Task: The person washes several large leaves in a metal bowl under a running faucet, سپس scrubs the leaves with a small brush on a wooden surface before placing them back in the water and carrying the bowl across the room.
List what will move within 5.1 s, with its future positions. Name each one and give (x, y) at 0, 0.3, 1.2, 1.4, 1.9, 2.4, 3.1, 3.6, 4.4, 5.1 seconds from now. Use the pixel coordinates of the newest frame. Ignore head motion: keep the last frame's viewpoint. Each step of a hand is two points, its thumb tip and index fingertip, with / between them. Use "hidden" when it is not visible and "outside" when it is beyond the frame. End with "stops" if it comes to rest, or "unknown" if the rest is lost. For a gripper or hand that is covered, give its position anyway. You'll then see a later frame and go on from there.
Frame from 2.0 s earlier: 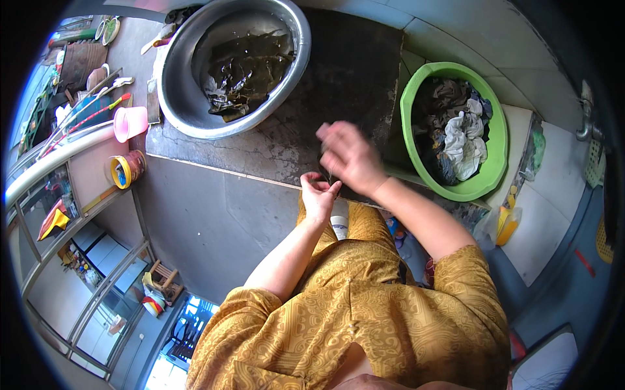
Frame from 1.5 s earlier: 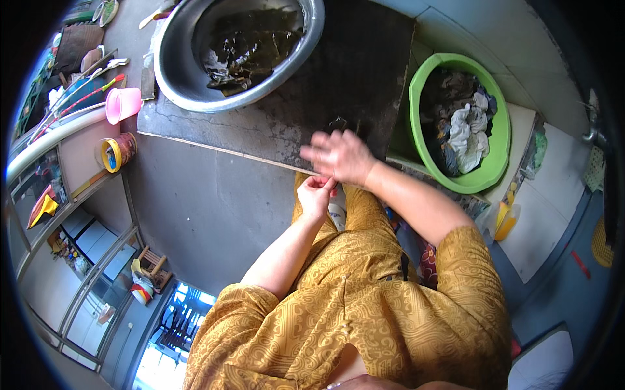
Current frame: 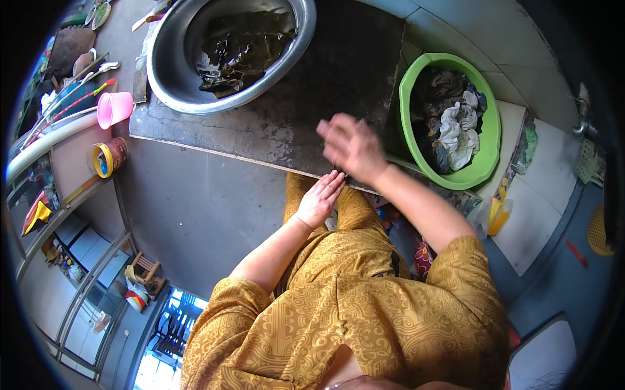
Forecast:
small wooden scrub brush: (344, 141) (364, 94) hidden hidden (355, 94) (365, 92) (356, 107) (376, 102) (375, 127) (359, 154)
large dark green leaf: (344, 161) (339, 142) (333, 136) (336, 138) (345, 142) (345, 139) (336, 143) (344, 142) (342, 145) (326, 146)
left hand: (332, 199)/(343, 183) (335, 159)/(336, 145) (331, 178)/(342, 162) (328, 200)/(341, 178) (331, 196)/(344, 179) (343, 180)/(347, 173) (316, 165)/(313, 166) (317, 167)/(315, 168) (328, 162)/(317, 152) (305, 146)/(300, 151)
right hand: (331, 146)/(326, 127) (357, 96)/(363, 82) (358, 152)/(360, 130) (326, 159)/(313, 141) (330, 103)/(329, 83) (349, 84)/(356, 71) (336, 110)/(338, 97) (361, 95)/(366, 82) (363, 135)/(358, 126) (353, 160)/(339, 147)

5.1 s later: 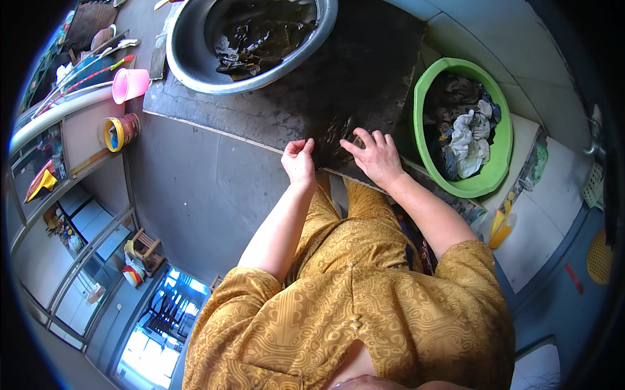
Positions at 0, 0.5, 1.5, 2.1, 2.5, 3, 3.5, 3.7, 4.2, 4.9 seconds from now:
small wooden scrub brush: (365, 149) (332, 131) (370, 79) (370, 79) (389, 89) (350, 115) (381, 93) (375, 93) (387, 98) (357, 86)
large dark green leaf: (333, 139) (318, 148) (270, 26) hidden hidden hidden hidden hidden hidden hidden
large dark green leaf: hidden hidden hidden outside (350, 60) (335, 142) (348, 132) (345, 125) (355, 112) (339, 129)
left hand: (312, 138)/(307, 142) (321, 162)/(310, 158) (251, 26)/(255, 16) outside (331, 49)/(342, 52) (327, 150)/(322, 162) (328, 144)/(316, 147) (334, 118)/(328, 97) (343, 110)/(346, 95) (319, 179)/(334, 161)
right hand: (359, 155)/(346, 141) (319, 142)/(313, 117) (356, 76)/(361, 60) (357, 76)/(362, 61) (387, 77)/(398, 59) (341, 122)/(335, 104) (364, 92)/(364, 74) (360, 94)/(359, 74) (379, 81)/(383, 67) (338, 98)/(334, 81)

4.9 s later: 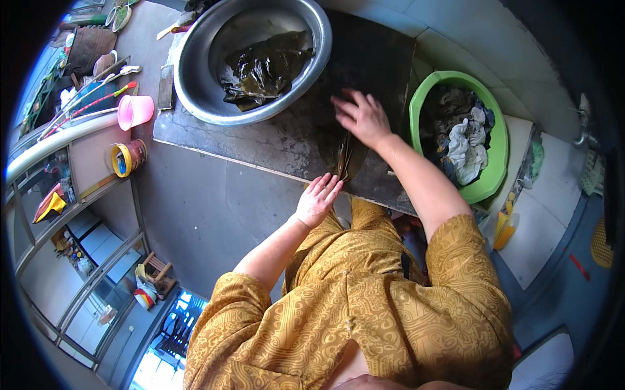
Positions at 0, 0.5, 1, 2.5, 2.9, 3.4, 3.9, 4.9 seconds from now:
large metal bowl: (252, 58) (252, 58) (252, 58) (252, 60) (282, 77) (287, 81) stops
small wooden scrub brush: (355, 110) (337, 166) (374, 95) (374, 123) stops
large dark green leaf: (342, 151) (342, 142) (325, 117) hidden hidden hidden hidden hidden
bunch of wet dark green leaves: (266, 70) (266, 70) (266, 70) (258, 67) (286, 84) (280, 79) (300, 77) (284, 77)
left hand: (326, 200)/(340, 182) (327, 201)/(338, 187) (289, 127)/(291, 113) (246, 58)/(247, 55) (291, 91)/(281, 79) (282, 80)/(296, 86) (277, 85)/(273, 88) (260, 74)/(277, 78)
right hand: (339, 123)/(333, 107) (326, 166)/(314, 154) (357, 91)/(359, 75) (258, 59)/(266, 43) (305, 76)/(308, 61) (282, 88)/(288, 90) (306, 43)/(315, 39) (306, 50)/(315, 47)

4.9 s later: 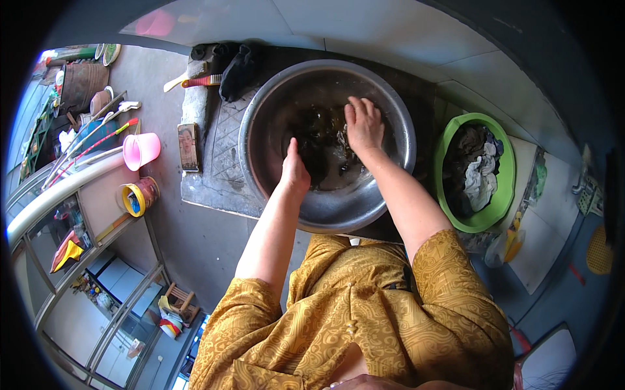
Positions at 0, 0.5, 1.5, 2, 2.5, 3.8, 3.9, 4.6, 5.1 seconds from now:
large metal bowl: (327, 146) (327, 146) (327, 146) (327, 146) (327, 146) (344, 144) (345, 143) (408, 139) (433, 158)
bunch of wet dark green leaves: (322, 138) (315, 145) (339, 136) (333, 133) (352, 127) (316, 163) (317, 163) (330, 129) (334, 146)
left hand: (296, 135)/(311, 134) (310, 135)/(324, 137) (307, 143)/(310, 133) (304, 126)/(316, 123) (279, 160)/(271, 148) (290, 178)/(268, 142) (291, 176)/(269, 138) (403, 152)/(393, 84) (451, 162)/(463, 108)
right hand: (342, 109)/(348, 103) (307, 137)/(313, 150) (367, 124)/(372, 105) (334, 132)/(350, 110) (331, 143)/(330, 120) (311, 170)/(300, 147) (311, 170)/(300, 147) (319, 165)/(304, 137) (327, 165)/(312, 138)

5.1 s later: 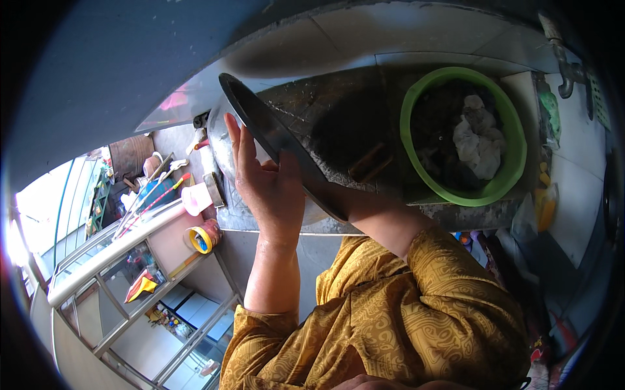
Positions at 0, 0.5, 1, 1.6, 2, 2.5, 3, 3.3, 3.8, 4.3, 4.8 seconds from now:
large metal bowl: (273, 156) (260, 168) (355, 158) (466, 132) (480, 113) (489, 116) (486, 117) (490, 118) stops
bunch of wet dark green leaves: (250, 170) (244, 184) (356, 171) (485, 142) (508, 124) (512, 131) (488, 117) (499, 123) (490, 141) (522, 149) (493, 128)
metal faucet lever: (580, 78) (580, 78) (580, 78) (568, 62) hidden (577, 65) stops
left hand: (281, 153)/(255, 115) (223, 202)/(196, 172) (251, 204)/(252, 179) (406, 203)/(407, 192) (448, 200)/(446, 190) (463, 207)/(460, 194) (462, 207)/(459, 195) (464, 207)/(464, 194) (464, 210)/(464, 197) (463, 210)/(463, 197) (468, 211)/(468, 200)
right hand: (253, 184)/(242, 169) (245, 206)/(237, 181) (443, 172)/(448, 162) (571, 68)/(575, 70) unknown

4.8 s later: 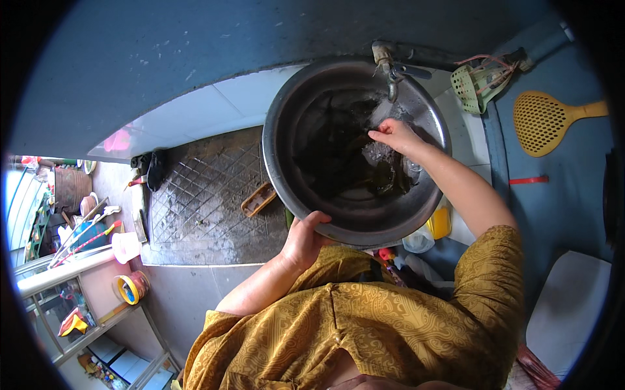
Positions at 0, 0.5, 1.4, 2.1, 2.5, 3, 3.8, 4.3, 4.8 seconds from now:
large metal bowl: (356, 152) (355, 153) (353, 153) (359, 151) (359, 151) (358, 151) (348, 160) (271, 229) (201, 303)
bunch of wet dark green leaves: (353, 154) (353, 158) (352, 157) (362, 156) (355, 156) (358, 152) (349, 152) (265, 222) (194, 301)
metal faucet lever: (417, 72) (417, 72) (417, 72) (417, 72) (417, 72) (416, 72) (401, 84) stops
left hand: (323, 214)/(326, 208) (324, 215)/(327, 211) (326, 217)/(327, 210) (331, 217)/(333, 214) (328, 217)/(332, 218) (329, 217)/(333, 218) (310, 225)/(311, 217) (252, 289)/(253, 283) (222, 346)/(224, 342)
right hand: (370, 129)/(375, 130) (356, 154)/(356, 141) (348, 150)/(352, 119) (364, 148)/(364, 131) (347, 107)/(352, 103) (418, 81)/(425, 75) (415, 124)/(413, 117) (333, 172)/(331, 162) (199, 248)/(198, 242)

